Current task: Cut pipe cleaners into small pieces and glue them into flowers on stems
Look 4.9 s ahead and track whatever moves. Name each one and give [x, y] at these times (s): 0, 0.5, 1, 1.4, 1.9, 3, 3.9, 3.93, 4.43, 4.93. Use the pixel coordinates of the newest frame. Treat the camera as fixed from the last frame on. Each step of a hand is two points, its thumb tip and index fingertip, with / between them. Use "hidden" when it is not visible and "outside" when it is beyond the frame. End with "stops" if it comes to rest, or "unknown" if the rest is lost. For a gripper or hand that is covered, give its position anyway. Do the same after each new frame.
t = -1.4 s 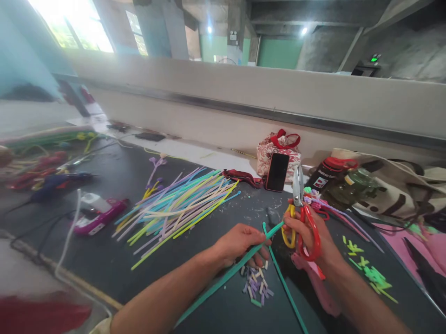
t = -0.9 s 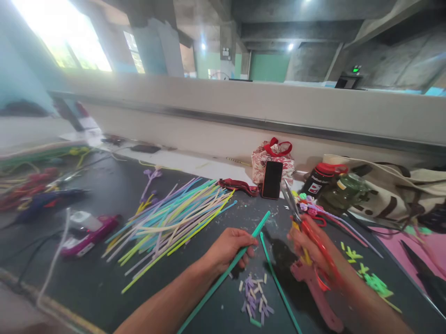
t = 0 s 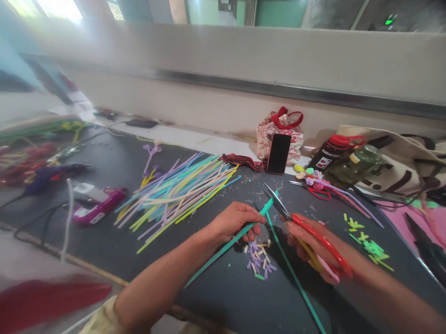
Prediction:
red and yellow handled scissors: [301, 228] [295, 228] [288, 222] [286, 218] [291, 223] [282, 222] [281, 226] [281, 227] [286, 222] [278, 212]
teal pipe cleaner bunch: [232, 242] [230, 245] [224, 241] [229, 235] [223, 239] [224, 246] [222, 247] [222, 247] [226, 242] [235, 246]
left hand: [264, 220]/[265, 225] [261, 222]/[262, 227] [258, 214]/[259, 218] [259, 213]/[257, 218] [254, 212]/[255, 217] [257, 214]/[259, 218] [254, 212]/[258, 216] [254, 212]/[257, 216] [255, 206]/[258, 212] [265, 227]/[266, 234]
right hand: [287, 224]/[292, 239] [281, 225]/[286, 238] [275, 207]/[275, 220] [269, 207]/[272, 217] [276, 209]/[279, 226] [265, 210]/[267, 222] [267, 220]/[270, 231] [268, 218]/[269, 230] [270, 224]/[275, 230] [265, 219]/[262, 208]

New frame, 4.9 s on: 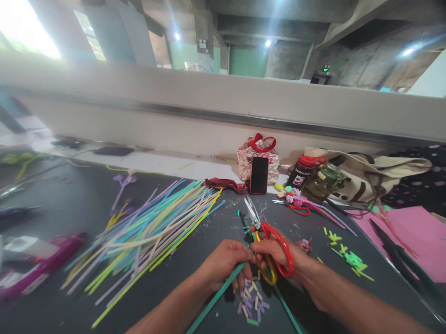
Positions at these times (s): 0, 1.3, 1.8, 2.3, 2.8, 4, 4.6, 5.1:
red and yellow handled scissors: [265, 238] [281, 257] [273, 258] [272, 257] [278, 253] [271, 238] [261, 237] [266, 226]
teal pipe cleaner bunch: [224, 289] [206, 282] [208, 287] [213, 289] [213, 284] [216, 289] [211, 297] [222, 279]
left hand: [253, 258]/[255, 265] [234, 240]/[234, 248] [240, 243]/[240, 251] [244, 245]/[246, 252] [241, 239]/[242, 246] [249, 240]/[249, 250] [252, 254]/[250, 269] [246, 263]/[247, 273]
right hand: [253, 248]/[249, 235] [269, 253]/[268, 265] [254, 257]/[262, 271] [256, 252]/[261, 265] [266, 247]/[271, 267] [258, 245]/[261, 245] [249, 246]/[246, 236] [254, 236]/[255, 222]

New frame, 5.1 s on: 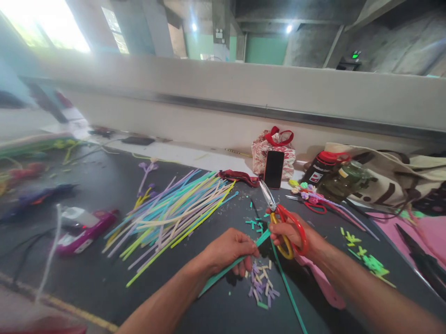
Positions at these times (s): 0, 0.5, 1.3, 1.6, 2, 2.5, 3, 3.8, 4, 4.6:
red and yellow handled scissors: [280, 219] [293, 250] [287, 248] [285, 247] [286, 256] [283, 253] [281, 230] [280, 230] [285, 233] [286, 255]
teal pipe cleaner bunch: [236, 263] [231, 252] [231, 257] [229, 257] [232, 262] [233, 261] [237, 270] [240, 266] [236, 253] [233, 253]
left hand: [259, 251]/[259, 260] [251, 231]/[251, 239] [251, 238]/[253, 243] [252, 235]/[251, 242] [254, 236]/[256, 243] [255, 239]/[256, 245] [266, 249]/[266, 259] [263, 254]/[260, 265] [253, 242]/[252, 248] [251, 235]/[251, 241]
right hand: [267, 227]/[268, 214] [280, 249]/[282, 267] unknown

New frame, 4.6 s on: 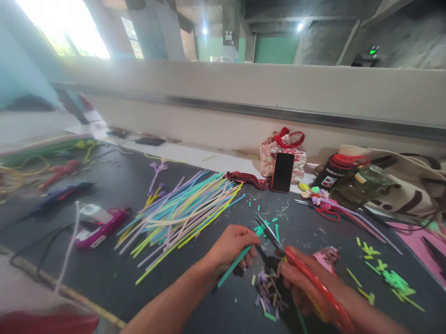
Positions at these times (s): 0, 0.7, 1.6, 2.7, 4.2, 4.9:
red and yellow handled scissors: [297, 264] [289, 257] [291, 264] [284, 237] [298, 268] [305, 271]
teal pipe cleaner bunch: [240, 258] [243, 259] [243, 262] [245, 274] [252, 257] [250, 252]
left hand: [259, 241]/[259, 247] [260, 245]/[260, 250] [265, 240]/[265, 246] [272, 253]/[269, 263] [265, 248]/[266, 254] [262, 242]/[262, 247]
right hand: [277, 262]/[284, 277] [277, 250]/[277, 255] [276, 257]/[282, 273] [269, 247]/[269, 244] [281, 263]/[284, 274] [287, 267]/[296, 287]

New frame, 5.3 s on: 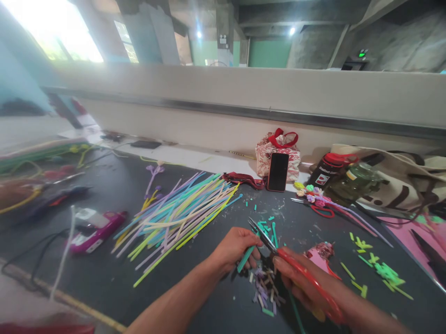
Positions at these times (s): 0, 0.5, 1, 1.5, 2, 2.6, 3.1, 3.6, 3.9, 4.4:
red and yellow handled scissors: [290, 262] [296, 252] [278, 233] [275, 235] [281, 227] [297, 261] [291, 261] [290, 260] [288, 254] [295, 267]
teal pipe cleaner bunch: [247, 254] [248, 256] [250, 266] [249, 268] [261, 256] [254, 240] [254, 240] [253, 243] stops
left hand: [262, 243]/[261, 249] [263, 242]/[263, 248] [269, 252]/[268, 261] [268, 255]/[269, 265] [264, 259]/[264, 269] [259, 245]/[259, 252] [258, 245]/[259, 252] [259, 245]/[259, 252] [258, 246]/[260, 252] [258, 239]/[259, 246]
right hand: [275, 258]/[275, 264] [280, 251]/[286, 259] [264, 241]/[266, 245] [264, 247]/[260, 237] [269, 234]/[267, 222] [285, 266]/[281, 252] [273, 263]/[277, 270] [272, 254]/[277, 264] [276, 249]/[275, 253] [280, 267]/[282, 275]

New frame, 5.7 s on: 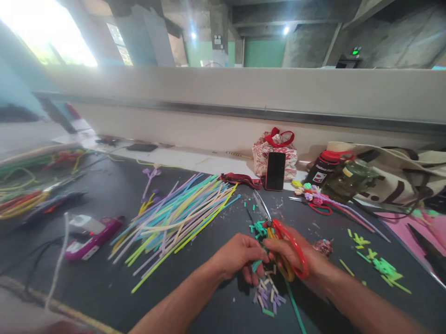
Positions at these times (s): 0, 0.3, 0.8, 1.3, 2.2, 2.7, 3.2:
red and yellow handled scissors: [279, 235] [274, 234] [280, 230] [287, 234] [296, 249] [295, 257] [288, 262]
teal pipe cleaner bunch: [257, 263] [255, 264] [261, 253] [257, 238] [253, 227] [250, 224] [255, 235]
left hand: [269, 255]/[269, 263] [266, 256]/[267, 266] [263, 247]/[263, 266] [256, 244]/[255, 250] [255, 239]/[254, 243] [250, 235]/[250, 240] [258, 243]/[258, 249]
right hand: [264, 242]/[269, 246] [262, 246]/[260, 239] [265, 239]/[264, 226] [272, 233]/[272, 234] [287, 247]/[280, 247] [287, 270]/[280, 246] [279, 276]/[273, 253]

